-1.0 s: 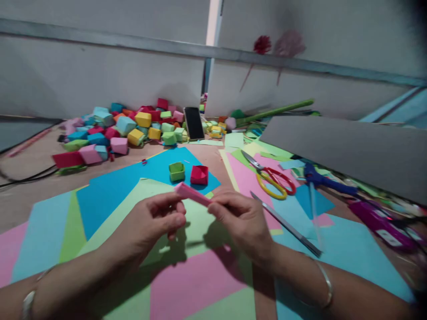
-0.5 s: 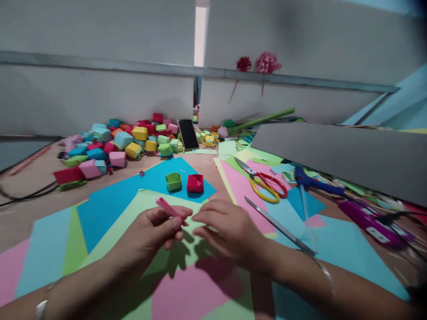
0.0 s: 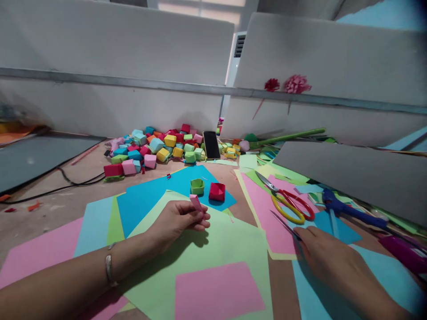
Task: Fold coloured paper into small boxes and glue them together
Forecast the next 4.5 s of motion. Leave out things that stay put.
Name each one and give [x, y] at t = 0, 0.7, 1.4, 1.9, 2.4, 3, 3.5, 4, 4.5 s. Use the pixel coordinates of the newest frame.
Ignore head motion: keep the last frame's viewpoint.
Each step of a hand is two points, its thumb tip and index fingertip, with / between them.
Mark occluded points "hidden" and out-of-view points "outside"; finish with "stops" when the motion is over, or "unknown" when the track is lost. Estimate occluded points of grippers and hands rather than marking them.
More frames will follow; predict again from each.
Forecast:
small folded pink paper strip: [197, 204] [205, 219] [206, 218] [210, 230] [210, 224] [210, 226] [214, 237] [213, 216] [215, 227]
metal craft knife: [294, 233] [244, 230] [247, 233] [235, 235] [238, 228] [294, 231] [291, 229] stops
left hand: [211, 212]/[207, 212] [219, 229]/[214, 230] [216, 233]/[214, 233] [222, 243]/[217, 245] [214, 235]/[215, 237] [211, 233]/[213, 240] [203, 246]/[208, 258] [201, 217]/[208, 217] [202, 230]/[208, 235]
right hand: [307, 241]/[297, 240] [257, 237]/[237, 227] [262, 241]/[242, 232] [241, 241]/[231, 241] [246, 230]/[236, 233] [283, 224]/[272, 218] [223, 223]/[223, 234] [223, 216]/[219, 215] [224, 224]/[223, 231]

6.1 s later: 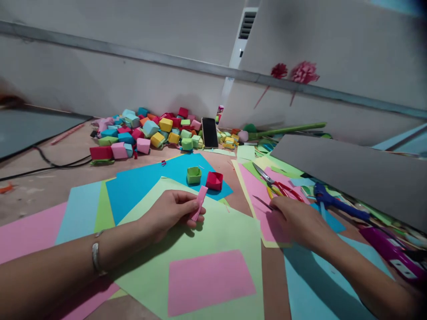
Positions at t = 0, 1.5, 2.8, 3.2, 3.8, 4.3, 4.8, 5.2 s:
metal craft knife: hidden [227, 223] [226, 223] [225, 223] [222, 220] [211, 201] [212, 203] [217, 209]
left hand: [206, 201]/[203, 209] [205, 207]/[206, 210] stops

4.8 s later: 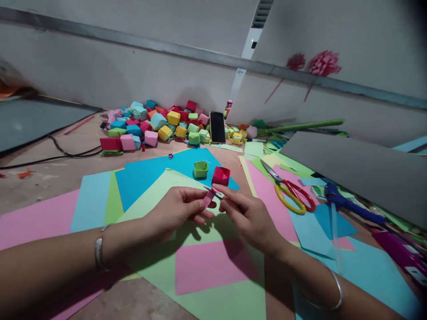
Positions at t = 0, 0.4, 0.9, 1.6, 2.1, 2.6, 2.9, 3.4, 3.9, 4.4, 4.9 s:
small folded pink paper strip: [209, 198] [210, 197] [210, 198] [212, 201] [213, 211] [213, 203] [212, 201] [212, 203] [212, 202] [213, 201] [212, 206]
metal craft knife: [220, 197] [225, 203] [225, 206] [238, 207] [234, 210] [228, 206] [225, 202] [237, 222] [239, 224] [238, 223] [242, 218]
left hand: [216, 201]/[217, 199] [215, 202]/[216, 202] [213, 202]/[215, 203] [213, 204]/[220, 201] [220, 213]/[216, 221] [224, 213]/[222, 207] [222, 207]/[222, 205] [213, 206]/[214, 210] [210, 208]/[215, 211] [214, 206]/[219, 209] [216, 208]/[217, 209]
right hand: [224, 200]/[211, 187] [222, 197]/[212, 189] [221, 200]/[212, 193] [231, 200]/[213, 190] [218, 204]/[218, 212] [220, 205]/[215, 201] [222, 203]/[212, 194] [219, 213]/[209, 199] [218, 214]/[211, 199] [218, 207]/[213, 202] [224, 208]/[210, 197]

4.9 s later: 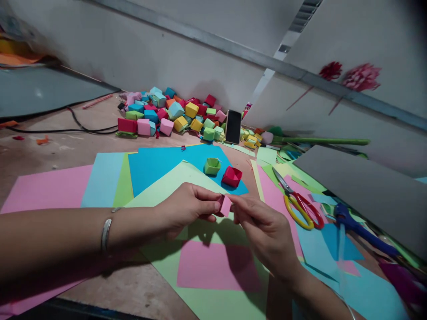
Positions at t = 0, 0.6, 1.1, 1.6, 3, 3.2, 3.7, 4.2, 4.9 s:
small folded pink paper strip: [225, 205] [219, 201] [226, 203] [231, 198] [224, 209] [223, 209] [226, 210] [225, 198] [227, 208]
metal craft knife: [250, 222] [255, 216] [235, 210] [245, 231] [274, 210] stops
left hand: [230, 208]/[230, 209] [230, 204]/[226, 211] [232, 200]/[231, 206] [232, 204]/[228, 212] [221, 205]/[225, 205] [221, 203]/[223, 203] [231, 217]/[224, 207] [229, 200]/[221, 193] [226, 206]/[218, 199]
right hand: [237, 209]/[225, 196] [230, 209]/[222, 196] [238, 207]/[224, 201] [232, 206]/[229, 210] [220, 214]/[223, 206] [222, 213]/[223, 207] [228, 215]/[228, 212] [225, 216]/[229, 200] [238, 211]/[235, 213]

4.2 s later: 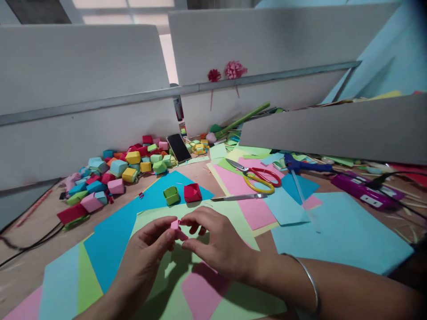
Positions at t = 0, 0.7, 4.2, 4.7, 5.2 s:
small folded pink paper strip: [176, 227] [181, 234] hidden [191, 244] [195, 249]
blue hot glue gun: [302, 165] [302, 165] [357, 134] [258, 267] [253, 268]
right hand: [184, 243]/[180, 225] [191, 231]/[187, 235] [350, 156]/[332, 157] [248, 284]/[246, 283] unknown

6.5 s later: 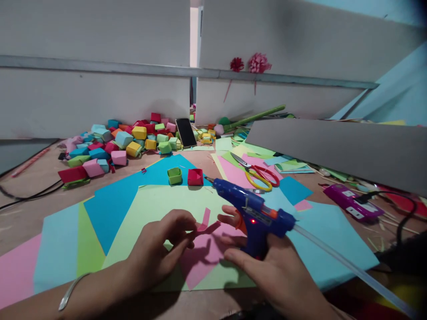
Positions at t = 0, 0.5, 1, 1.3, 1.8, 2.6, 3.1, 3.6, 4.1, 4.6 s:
small folded pink paper strip: [206, 225] [212, 242] [203, 247] [205, 240] [205, 238] [196, 221] [196, 223] [196, 229] stops
blue hot glue gun: [252, 211] [241, 214] [220, 222] [237, 209] [230, 208] [272, 246] [263, 264] [242, 277] [244, 271] [247, 276]
left hand: [188, 236]/[194, 228] [194, 251]/[201, 249] unknown
right hand: [226, 244]/[227, 215] [215, 239]/[218, 231] [208, 246]/[211, 231] [215, 231]/[215, 226] [209, 233]/[214, 226] [246, 248]/[258, 261] [254, 249]/[252, 263] [251, 248]/[257, 269] [247, 241]/[254, 255] [252, 243]/[260, 261]

